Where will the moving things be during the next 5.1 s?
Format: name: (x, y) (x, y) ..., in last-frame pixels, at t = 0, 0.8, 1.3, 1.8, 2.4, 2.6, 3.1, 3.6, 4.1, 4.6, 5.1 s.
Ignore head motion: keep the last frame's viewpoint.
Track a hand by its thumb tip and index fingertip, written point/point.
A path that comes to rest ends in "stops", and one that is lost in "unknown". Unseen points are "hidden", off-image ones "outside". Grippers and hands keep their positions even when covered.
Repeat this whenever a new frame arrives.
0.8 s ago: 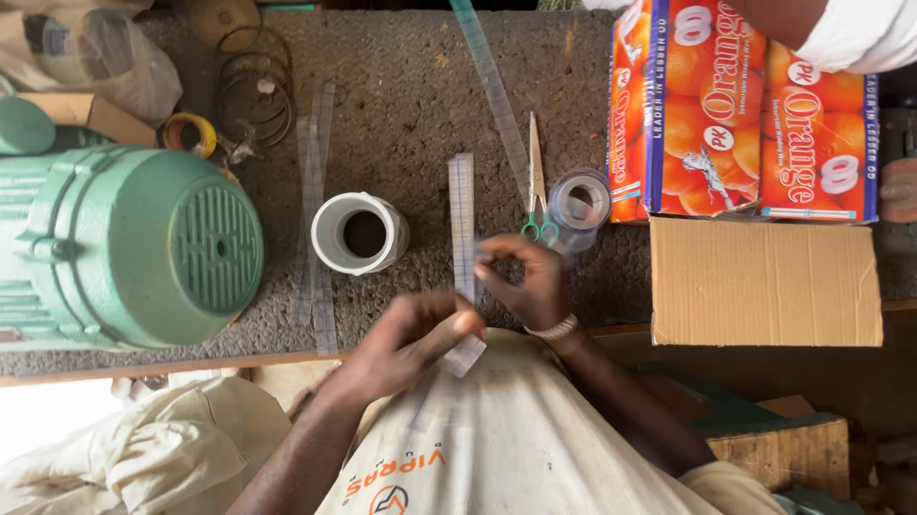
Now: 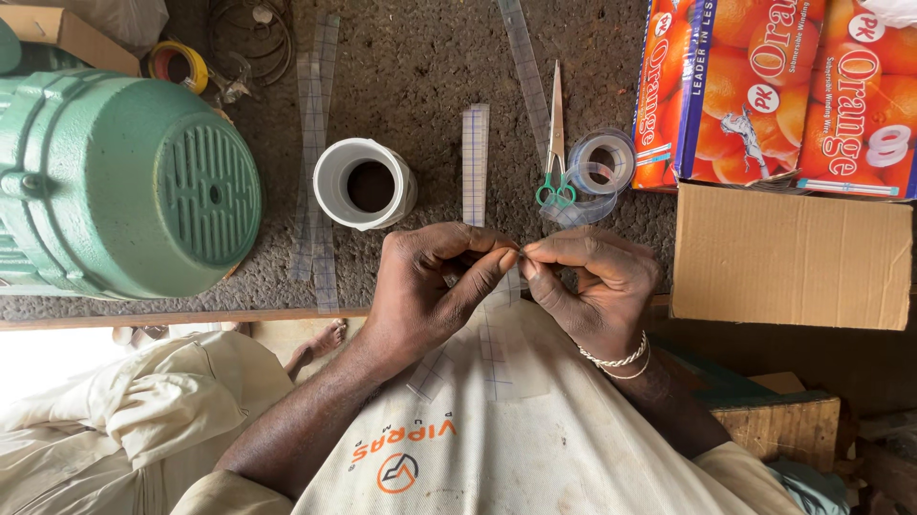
clear gridded plastic strip: (499, 329) (504, 309) (496, 304) (497, 304) (497, 305) (500, 308) (500, 295) (479, 299) (483, 275) (484, 279) (470, 189)
bunch of clear plastic strips: (437, 360) (436, 343) (440, 337) (439, 338) (441, 342) (442, 339) (451, 348) (439, 341) (447, 328) (456, 316) (464, 304)
left hand: (508, 259)/(512, 249) (504, 247)/(505, 237) (503, 248)/(500, 237) (499, 249)/(500, 238) (504, 256)/(507, 240) (501, 249)/(505, 235) (507, 254)/(510, 245) (497, 253)/(503, 237) (500, 252)/(503, 235) (498, 256)/(502, 246) (483, 322)/(490, 327)
right hand: (532, 261)/(538, 250) (522, 250)/(529, 238) (520, 251)/(521, 243) (513, 244)/(520, 240) (522, 254)/(520, 248) (515, 253)/(523, 242) (524, 261)/(536, 254) (522, 256)/(523, 249) (518, 254)/(522, 243) (526, 264)/(533, 257) (469, 211)/(471, 190)

